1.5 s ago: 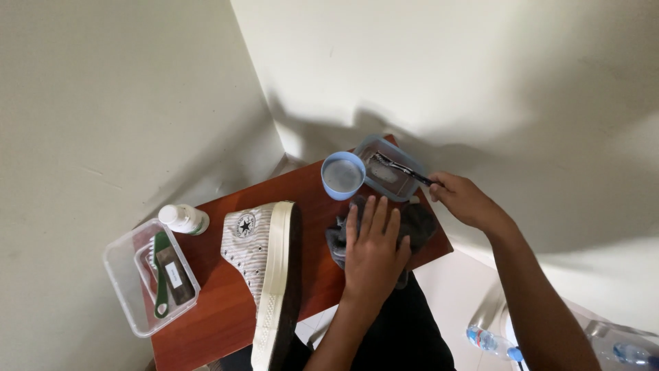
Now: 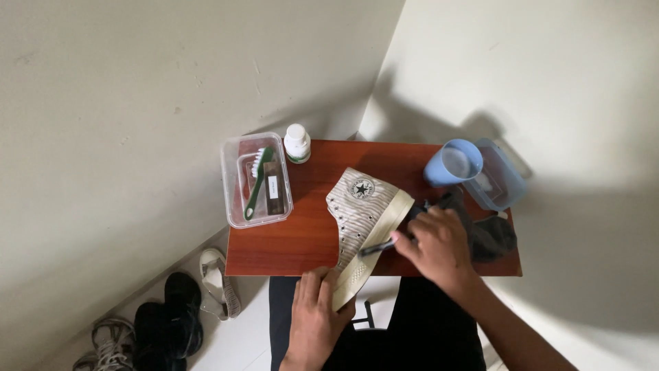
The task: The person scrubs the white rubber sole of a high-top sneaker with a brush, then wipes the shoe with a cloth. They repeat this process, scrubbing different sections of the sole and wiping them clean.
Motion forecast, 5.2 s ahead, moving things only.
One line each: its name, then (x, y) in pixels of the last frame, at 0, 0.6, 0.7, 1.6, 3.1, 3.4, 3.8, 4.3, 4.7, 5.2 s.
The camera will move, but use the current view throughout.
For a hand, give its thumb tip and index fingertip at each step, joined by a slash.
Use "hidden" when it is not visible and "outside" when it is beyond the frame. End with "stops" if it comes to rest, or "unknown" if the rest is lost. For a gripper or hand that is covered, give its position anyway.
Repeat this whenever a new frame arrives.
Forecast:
black toothbrush: (391, 243) (392, 243) (383, 254) (362, 280) (394, 241) (377, 249) (392, 234) (396, 239) (394, 236) (366, 264)
left hand: (349, 296)/(335, 273) (352, 297)/(341, 276) (353, 297)/(342, 276) (348, 295)/(342, 272) (358, 287)/(344, 265) (357, 286)/(349, 263) (357, 287)/(344, 263) (355, 287)/(348, 265) (361, 301)/(333, 268) (350, 297)/(339, 271)
right hand: (395, 236)/(421, 246) (386, 229)/(412, 246) (377, 239)/(403, 256) (366, 255)/(385, 275) (397, 227)/(409, 250) (385, 233)/(395, 258) (397, 220)/(407, 246) (403, 226)/(411, 247) (401, 222)/(412, 245) (374, 242)/(389, 268)

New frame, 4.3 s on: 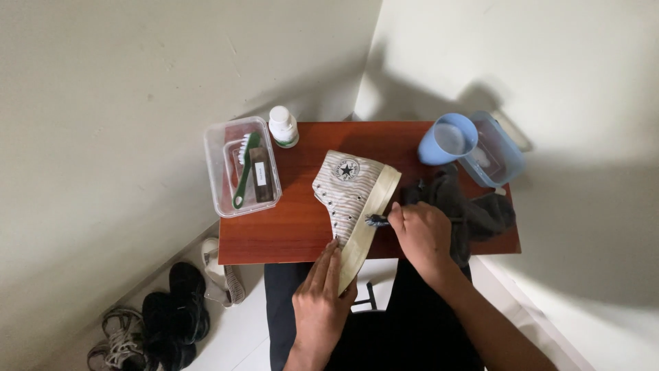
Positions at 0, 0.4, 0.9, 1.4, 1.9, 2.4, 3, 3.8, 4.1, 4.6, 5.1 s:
black toothbrush: (389, 221) (387, 218) (357, 248) (351, 270) (376, 240) (381, 231) (387, 225) (385, 220) (388, 224) (369, 225) (378, 230)
left hand: (347, 270)/(338, 249) (353, 285)/(322, 254) (344, 281)/(330, 256) (348, 280)/(332, 255) (345, 280)/(329, 255) (344, 283)/(327, 256) (345, 283)/(331, 255) stops
right hand: (396, 207)/(406, 227) (393, 202)/(406, 225) (365, 225)/(381, 251) (360, 241)/(375, 270) (381, 222)/(396, 245) (384, 217)/(395, 238) (391, 206)/(404, 228) (393, 204)/(404, 234) (396, 210)/(407, 235) (382, 216)/(388, 242) (385, 215)/(393, 238)

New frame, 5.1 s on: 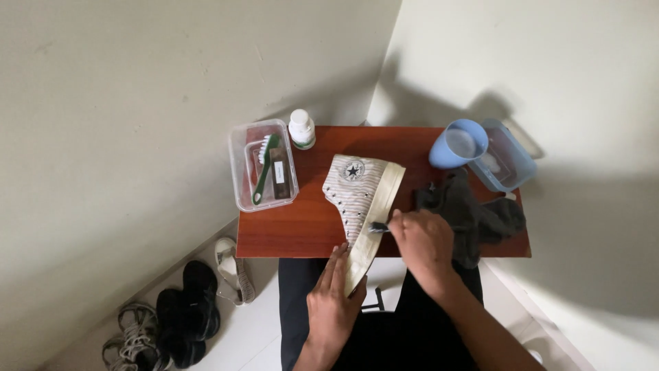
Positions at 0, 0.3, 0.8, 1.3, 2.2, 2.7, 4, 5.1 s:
black toothbrush: (390, 228) (382, 227) (397, 228) (404, 228) (387, 227) (396, 232) (391, 227) (391, 246)
left hand: (360, 273)/(348, 253) (362, 274)/(347, 249) (361, 275)/(349, 251) (364, 275)/(351, 252) (366, 274)/(353, 248) (363, 276)/(353, 246) (355, 288)/(359, 249) (366, 286)/(362, 253)
right hand: (397, 213)/(405, 236) (391, 213)/(401, 236) (405, 215)/(415, 240) (412, 215)/(418, 237) (395, 213)/(405, 236) (404, 219)/(412, 241) (398, 212)/(405, 235) (396, 227)/(409, 250)

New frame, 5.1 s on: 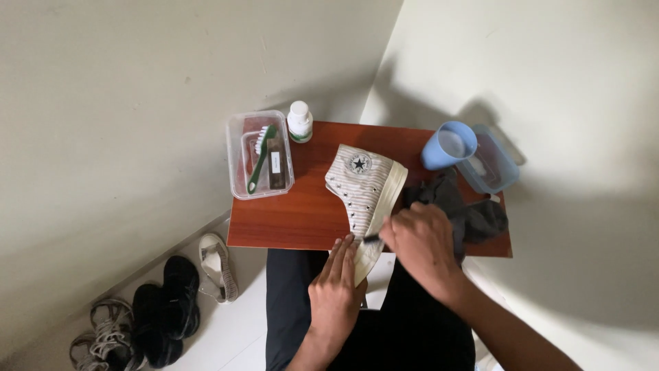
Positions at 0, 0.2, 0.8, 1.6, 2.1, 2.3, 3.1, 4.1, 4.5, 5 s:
black toothbrush: (382, 236) (383, 243) (396, 226) (385, 214) (381, 223) (378, 226) (392, 235) (385, 207) (378, 218) (398, 210)
left hand: (356, 276)/(354, 242) (354, 272)/(352, 241) (359, 274)/(350, 242) (356, 266)/(348, 239) (358, 266)/(352, 239) (361, 267)/(354, 240) (359, 266)/(348, 241) (354, 266)/(351, 240) (353, 264)/(350, 241) (365, 262)/(354, 238)
right hand: (388, 217)/(400, 240) (388, 219)/(396, 244) (405, 212)/(413, 235) (392, 197)/(399, 225) (389, 204)/(401, 230) (385, 209)/(398, 236) (402, 214)/(411, 241) (392, 186)/(402, 218) (385, 201)/(395, 226) (407, 194)/(413, 218)

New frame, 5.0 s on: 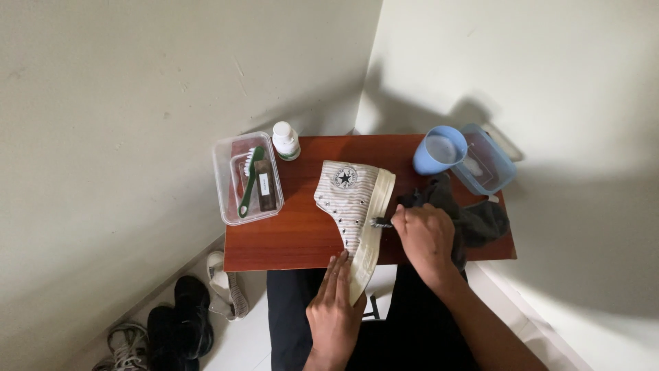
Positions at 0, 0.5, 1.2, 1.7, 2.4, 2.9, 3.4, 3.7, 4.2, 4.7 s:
black toothbrush: (393, 224) (369, 257) (386, 247) (379, 221) (371, 223) (394, 234) (384, 237) (396, 243) (399, 239) (468, 215)
left hand: (362, 281)/(349, 258) (358, 283)/(348, 261) (352, 283)/(343, 257) (351, 282)/(343, 257) (351, 283)/(340, 258) (353, 283)/(342, 259) (356, 288)/(346, 257) (358, 293)/(347, 257) (356, 281)/(339, 256) (402, 269)/(385, 248)
right hand: (401, 207)/(410, 230) (374, 234)/(388, 258) (392, 229)/(402, 251) (386, 205)/(396, 228) (380, 208)/(389, 234) (401, 221)/(410, 243) (387, 223)/(397, 242) (401, 228)/(410, 250) (400, 228)/(412, 243) (473, 218)/(473, 209)

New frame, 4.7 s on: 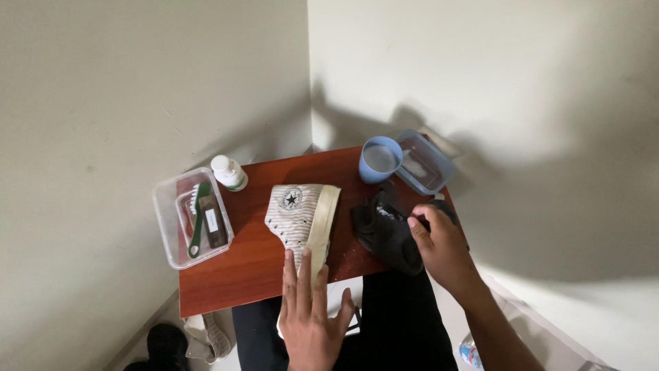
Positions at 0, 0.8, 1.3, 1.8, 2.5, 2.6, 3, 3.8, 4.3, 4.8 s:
black toothbrush: (409, 218) (448, 170) stops
dark gray cloth: (393, 233) (393, 233) (393, 233) (407, 218) (347, 238) (332, 250) (334, 244) stops
left hand: (346, 285)/(327, 267) (434, 226)/(434, 207) (428, 235)/(428, 217) (427, 244)/(430, 231) (313, 321)/(268, 296) (320, 320)/(277, 293) (310, 313)/(285, 302) (316, 314)/(289, 305) (305, 313)/(299, 288) (302, 312)/(297, 289)
right hand: (412, 221)/(414, 212) (436, 170)/(428, 166) (454, 191)/(455, 182) (458, 220)/(457, 224) (324, 307)/(328, 299) (299, 335)/(293, 312) (287, 321)/(278, 305) (294, 325)/(283, 295) (308, 306)/(299, 253) (304, 303)/(295, 261)

